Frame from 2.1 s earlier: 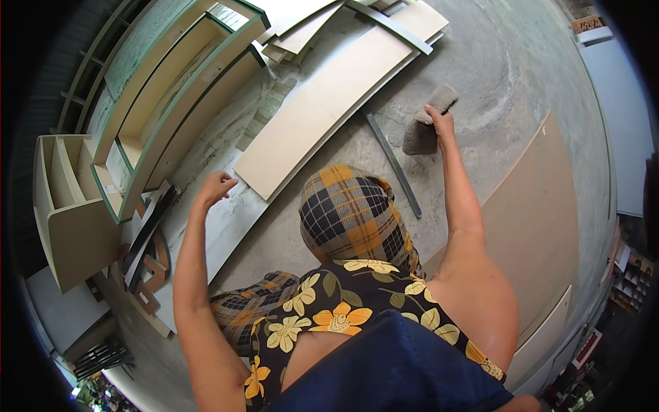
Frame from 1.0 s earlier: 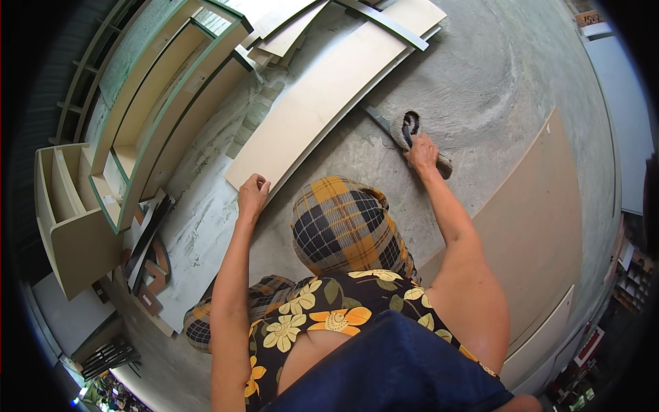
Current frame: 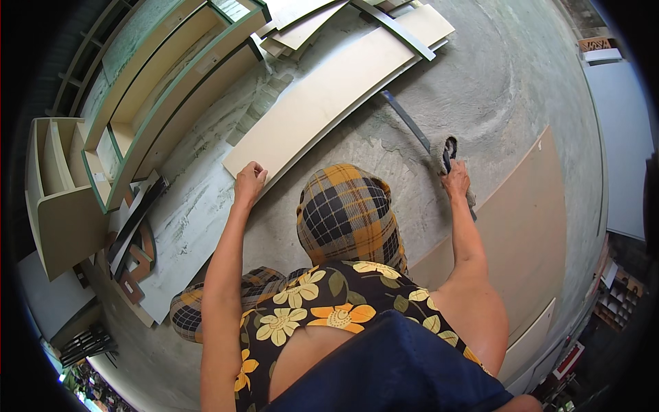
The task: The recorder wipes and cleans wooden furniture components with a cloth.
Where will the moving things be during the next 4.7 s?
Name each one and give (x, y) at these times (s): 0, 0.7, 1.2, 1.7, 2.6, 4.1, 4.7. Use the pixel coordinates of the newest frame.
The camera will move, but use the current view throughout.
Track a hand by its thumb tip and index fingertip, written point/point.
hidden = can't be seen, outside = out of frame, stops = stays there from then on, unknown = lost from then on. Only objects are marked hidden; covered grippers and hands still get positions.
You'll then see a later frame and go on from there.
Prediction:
grey fuzzy wiping cloth: (449, 161) (388, 112) (308, 123) (462, 120) (426, 94) (466, 175) (445, 163)
narrow dark grey strip: (432, 151) (357, 123) (372, 123) (360, 122) (361, 124) (427, 161) (423, 152)
right hand: (444, 176)/(450, 163) (399, 125)/(397, 115) (326, 143)/(323, 123) (452, 126)/(459, 127) (432, 121)/(430, 104) (464, 187)/(470, 175) (438, 174)/(449, 166)

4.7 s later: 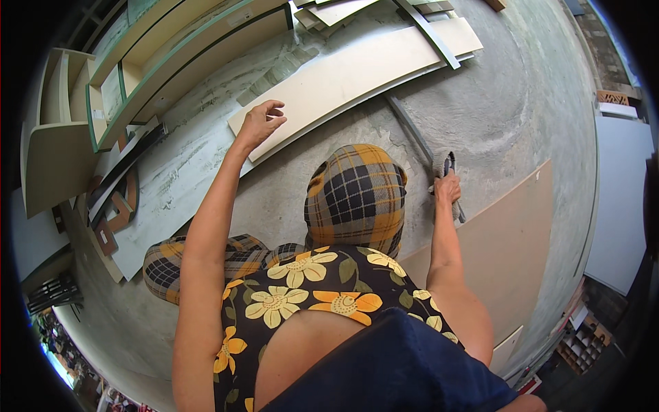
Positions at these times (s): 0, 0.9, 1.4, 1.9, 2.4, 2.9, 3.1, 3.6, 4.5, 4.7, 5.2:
grey fuzzy wiping cloth: (446, 170) (438, 98) (418, 38) (389, 25) (368, 38) (388, 17) (378, 31) (368, 19) (331, 38) (246, 88) (263, 92)
narrow dark grey strip: (428, 154) (422, 113) (407, 110) stops
dusty translucent tape scrap: (275, 74) (275, 74) (275, 74) (275, 74) (275, 74) (275, 74) (275, 74) (275, 74) (232, 130) (224, 139) (203, 135)
left hand: (284, 120)/(282, 108) (278, 129)/(277, 119) (278, 140)/(275, 128) (278, 147)/(274, 135) (277, 146)/(272, 137) (276, 147)/(271, 138) (273, 147)/(269, 140) (275, 147)/(270, 138) (281, 156)/(275, 142) stops
right hand: (438, 179)/(449, 173) (427, 109)/(441, 106) (412, 44)/(428, 36) (381, 27)/(384, 25) (344, 25)/(359, 24) (379, 18)/(385, 15) (358, 30)/(363, 30) (364, 23)/(368, 12) (318, 41)/(326, 39) (233, 91)/(232, 88) (260, 95)/(258, 90)

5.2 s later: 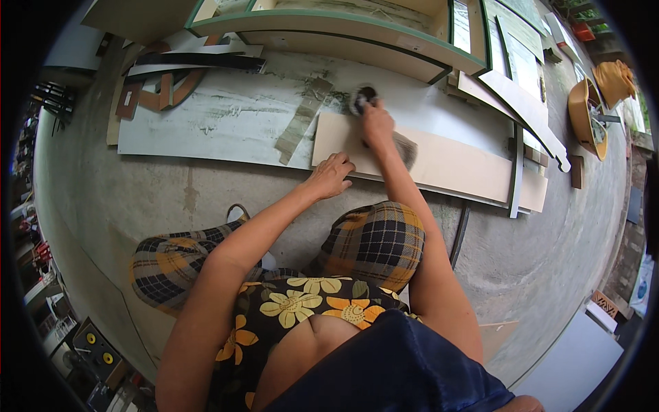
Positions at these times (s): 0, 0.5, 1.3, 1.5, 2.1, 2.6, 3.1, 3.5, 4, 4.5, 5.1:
grey fuzzy wiping cloth: (373, 113) (465, 154) (509, 184) (393, 135) (427, 137) (386, 99) (358, 108) (322, 97) (270, 74) (393, 102) (383, 118)
left hand: (347, 182)/(350, 169) (334, 171)/(335, 164) (311, 125)/(317, 120) (313, 126)/(319, 122) (298, 117)/(304, 111) (312, 124)/(316, 120) (270, 183)/(267, 171) (243, 174)/(243, 160) (218, 181)/(225, 166) (187, 200)/(195, 181) (182, 194)/(196, 171)
right hand: (369, 115)/(370, 107) (449, 153)/(462, 140) (501, 180)/(512, 176) (391, 140)/(393, 122) (427, 137)/(430, 122) (389, 92)/(391, 79) (344, 95)/(343, 85) (300, 77)/(314, 65) (252, 76)/(263, 49) (376, 97)/(389, 86) (347, 108)/(349, 107)

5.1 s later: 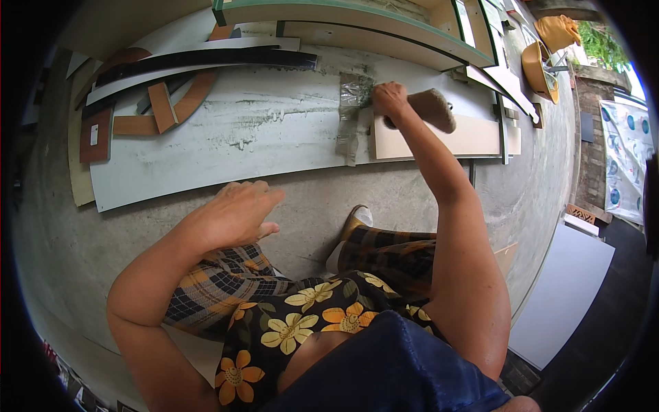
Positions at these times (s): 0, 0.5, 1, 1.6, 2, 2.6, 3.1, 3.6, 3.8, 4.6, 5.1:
grey fuzzy wiping cloth: (420, 107) (418, 90) (329, 101) (331, 87) (300, 98) (296, 87) (267, 99) (289, 61) (280, 82) (242, 154) (370, 122)
dusty translucent tape scrap: (352, 117) (352, 117) (352, 117) (352, 117) (352, 117) (352, 117) (254, 155) (227, 161) (227, 161) (192, 224) hidden
long glossy black strip: (206, 57) (206, 57) (206, 57) (206, 57) (206, 57) (206, 57) (206, 57) (166, 42) (174, 82) stops
long white laminate strip: (180, 70) (180, 70) (180, 70) (180, 70) (180, 70) (180, 70) (180, 70) (180, 70) (143, 78) (130, 118) (130, 118)
left hand: (273, 230)/(278, 195) (274, 231)/(279, 194) (271, 236)/(276, 197) (273, 244)/(280, 206) (265, 247)/(268, 211) (262, 249)/(261, 218) (263, 247)/(261, 218) (261, 246)/(258, 219) (263, 248)/(260, 221) (271, 266)/(277, 233) (279, 274)/(289, 244)
right hand: (383, 99)/(382, 98) (423, 82)/(430, 81) (339, 95)/(329, 81) (308, 71)/(307, 62) (297, 93)/(297, 77) (291, 75)/(292, 57) (263, 95)/(249, 82) (267, 55)/(263, 39) (253, 79)/(246, 70) (250, 156)/(237, 140) (365, 112)/(368, 104)

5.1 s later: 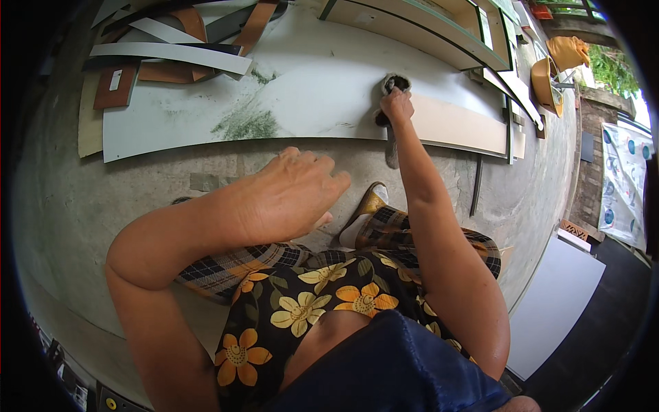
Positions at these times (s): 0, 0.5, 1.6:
grey fuzzy wiping cloth: (391, 105) (377, 129) (394, 115)
left hand: (321, 219)/(336, 187) (333, 215)/(346, 185) (332, 211)/(348, 180)
right hand: (389, 95)/(390, 89) (375, 131)/(389, 118) (394, 112)/(410, 105)

